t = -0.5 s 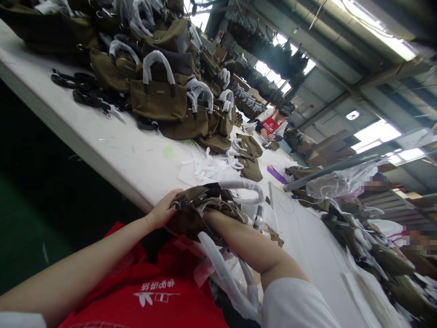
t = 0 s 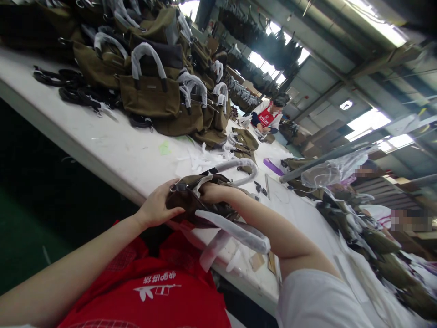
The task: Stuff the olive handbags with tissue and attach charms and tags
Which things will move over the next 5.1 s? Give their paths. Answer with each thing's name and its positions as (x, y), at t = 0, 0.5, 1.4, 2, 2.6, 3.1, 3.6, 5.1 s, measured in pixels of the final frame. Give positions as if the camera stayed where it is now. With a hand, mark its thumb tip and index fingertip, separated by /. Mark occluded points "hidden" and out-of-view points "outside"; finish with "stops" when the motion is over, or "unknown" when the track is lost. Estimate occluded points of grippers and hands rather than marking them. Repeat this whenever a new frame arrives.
olive handbag with white-wrapped handles: (195, 200) (201, 200) (206, 200) (199, 198) (205, 215) (204, 208) (195, 205) (189, 198)
white tissue paper: hidden hidden hidden hidden hidden (191, 209) (183, 212) (183, 200)
left hand: (184, 207)/(181, 180) (189, 189)/(189, 184) (207, 185)/(212, 180) (200, 180)/(205, 169) (205, 246)/(217, 238) (193, 202)/(201, 172) (185, 186)/(192, 163) (180, 174)/(184, 156)

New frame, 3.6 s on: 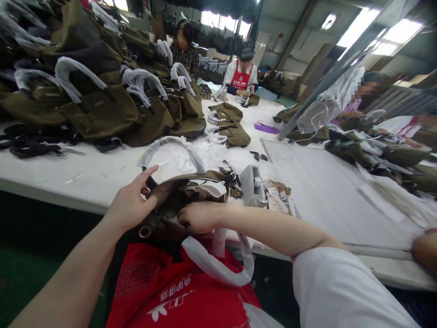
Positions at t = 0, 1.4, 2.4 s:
olive handbag with white-wrapped handles: (179, 208) (174, 202) (136, 304)
white tissue paper: (171, 219) (170, 206) (129, 310)
left hand: (157, 195)/(157, 167) (148, 184)/(147, 164) (102, 288)/(105, 255)
right hand: (186, 225)/(183, 229) (174, 191)/(173, 192) (138, 281)/(139, 288)

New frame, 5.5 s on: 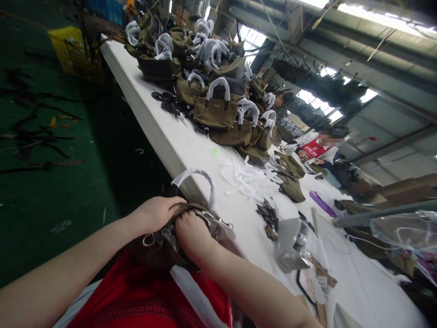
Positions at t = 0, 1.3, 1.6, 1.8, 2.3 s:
white tissue paper: hidden (169, 238) (168, 235) (173, 233) (172, 225)
right hand: (181, 225)/(177, 226) (183, 236)/(188, 226) (186, 252)/(187, 251) (189, 252)/(191, 247) (189, 238)/(188, 232)

